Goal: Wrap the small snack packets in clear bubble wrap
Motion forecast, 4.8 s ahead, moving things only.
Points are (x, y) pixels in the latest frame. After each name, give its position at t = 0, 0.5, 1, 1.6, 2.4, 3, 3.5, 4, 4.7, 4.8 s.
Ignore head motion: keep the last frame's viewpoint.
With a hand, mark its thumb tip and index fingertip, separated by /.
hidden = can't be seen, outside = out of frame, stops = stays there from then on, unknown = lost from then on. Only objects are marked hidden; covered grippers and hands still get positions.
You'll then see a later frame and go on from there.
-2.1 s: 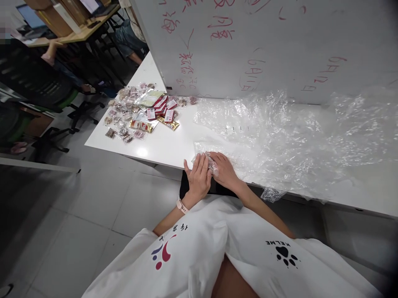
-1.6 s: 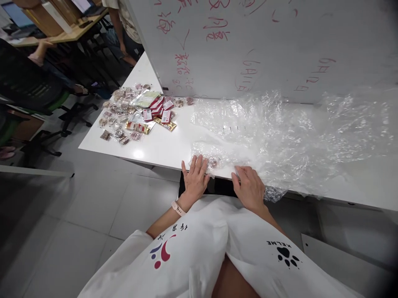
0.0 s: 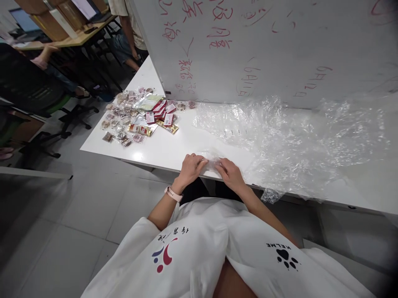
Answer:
small snack packet in clear wrap: (211, 164) (211, 164) (212, 148) (217, 157) outside hidden hidden hidden hidden hidden
clear bubble wrap sheet: hidden hidden hidden hidden hidden hidden (224, 124) (230, 129) (210, 147) (213, 146)
clear wrap sheet with black marks: (238, 132) (238, 132) (238, 132) (238, 132) (238, 132) (238, 132) (238, 132) (238, 132) (225, 150) (230, 148)
left hand: (207, 160)/(204, 165) (209, 165)/(210, 159) (210, 144)/(206, 143) (217, 160)/(211, 157) (206, 158)/(208, 155) (206, 158)/(209, 155) (204, 156)/(207, 153) (215, 139)/(218, 142) (200, 177)/(201, 179) (198, 178)/(199, 180)
right hand: (216, 166)/(213, 160) (214, 169)/(212, 159) (216, 148)/(218, 146) (222, 162)/(217, 157) outside outside (255, 176)/(246, 162) (256, 169)/(253, 161) (228, 155)/(225, 149) (240, 145)/(239, 138)

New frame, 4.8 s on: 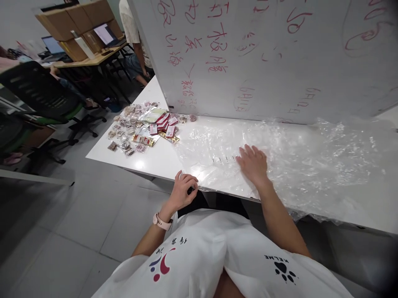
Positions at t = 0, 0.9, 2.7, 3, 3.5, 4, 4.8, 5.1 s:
clear bubble wrap sheet: (211, 157) (219, 161) (221, 161) (222, 165) (210, 165) stops
clear wrap sheet with black marks: (229, 159) (300, 130) (297, 152) stops
red and white snack packet: (170, 131) (170, 131) (170, 131) (170, 131) (170, 131) (173, 130) (183, 138) (183, 138)
left hand: (197, 188)/(197, 190) (182, 169)/(178, 157) (185, 180)/(175, 160) (184, 187)/(178, 165) (160, 154)/(156, 147) (174, 133)/(170, 127) (155, 142)/(152, 138) (157, 138)/(158, 133)
right hand: (238, 157)/(238, 150) (333, 132)/(333, 130) unknown

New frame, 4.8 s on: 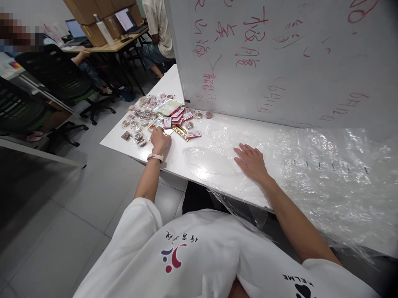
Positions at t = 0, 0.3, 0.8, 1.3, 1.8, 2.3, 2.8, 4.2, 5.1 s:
clear bubble wrap sheet: (224, 167) (224, 167) (224, 167) (224, 167) (224, 167) (224, 167) (224, 167) (224, 167) (236, 169)
gold and red snack packets: (180, 132) (180, 132) (178, 126) (182, 130) (186, 128) (180, 131) (250, 169) (241, 177) (235, 179)
left hand: (168, 136)/(165, 132) (171, 132)/(172, 127) (187, 139)/(187, 136) (185, 136)/(180, 131) (190, 127)/(180, 123) (176, 140)/(171, 123) (240, 170)/(243, 159) (234, 182)/(236, 171) (227, 178)/(225, 171)
right hand: (237, 159)/(234, 150) (237, 159)/(234, 150) (237, 158)/(235, 150) (237, 158)/(235, 150) (237, 158)/(235, 150) (237, 158)/(234, 149) (238, 152)/(234, 146) (247, 178)/(244, 168) (249, 177)/(251, 170)

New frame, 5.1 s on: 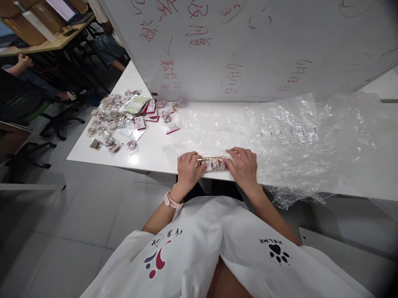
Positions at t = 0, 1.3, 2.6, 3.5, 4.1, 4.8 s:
clear bubble wrap sheet: (211, 153) (212, 149) (217, 158) (205, 157) (208, 153) (219, 159)
gold and red snack packets: (213, 163) (205, 153) hidden (205, 159) (208, 152) (218, 159)
left hand: (205, 164)/(202, 158) (200, 154)/(198, 142) (205, 166)/(212, 154) (204, 165)/(206, 154) (202, 146)/(197, 146) (214, 155)/(212, 155)
right hand: (224, 158)/(225, 152) (209, 159)/(206, 148) (209, 161)/(205, 154) (213, 161)/(204, 154) (213, 145)/(220, 145) (223, 158)/(223, 159)

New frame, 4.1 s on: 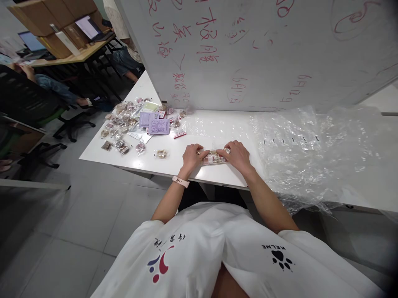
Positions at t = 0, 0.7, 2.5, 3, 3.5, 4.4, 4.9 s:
clear bubble wrap sheet: (213, 157) (222, 164) hidden (365, 104) stops
gold and red snack packets: (213, 157) (222, 164) hidden (365, 104) stops
clear bubble wrap sheet: hidden hidden (315, 158) (310, 163) hidden (232, 159) (228, 165)
left hand: (207, 151)/(203, 151) (219, 160)/(217, 159) (205, 160)/(208, 157) (205, 161)/(207, 160) (206, 158)/(209, 157) (187, 175)/(178, 167) (209, 162)/(212, 162)
right hand: (218, 150)/(225, 151) (228, 163)/(228, 164) unknown

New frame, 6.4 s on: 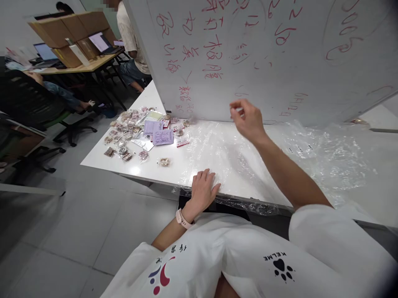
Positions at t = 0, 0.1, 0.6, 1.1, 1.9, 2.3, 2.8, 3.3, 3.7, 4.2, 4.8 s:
clear bubble wrap sheet: (224, 166) (224, 166) (216, 157) (221, 155) (221, 155) (221, 155) (221, 155) (221, 155) (221, 155) (223, 158) (232, 156)
purple snack packets: (159, 133) (159, 133) (159, 133) (157, 130) (155, 121) (238, 177) (235, 169) (236, 166) (227, 166) (230, 178) (231, 175)
left hand: (219, 184)/(217, 175) (220, 179)/(218, 168) (190, 139)/(191, 135) (167, 141)/(170, 124) (158, 131)/(154, 111) (230, 184)/(245, 165) (238, 183)/(237, 157) (237, 186)/(239, 167) (230, 193)/(226, 190) (224, 175)/(226, 177) (223, 171)/(224, 173)
right hand: (232, 111)/(230, 108) (223, 143)/(220, 136) (236, 154)/(233, 150) (233, 157)/(232, 153) (234, 157)/(231, 151) (234, 156)/(234, 142) (242, 154)/(235, 147) (242, 152)/(236, 148) (229, 159)/(227, 158) (228, 170)/(225, 168) (254, 138)/(254, 131)

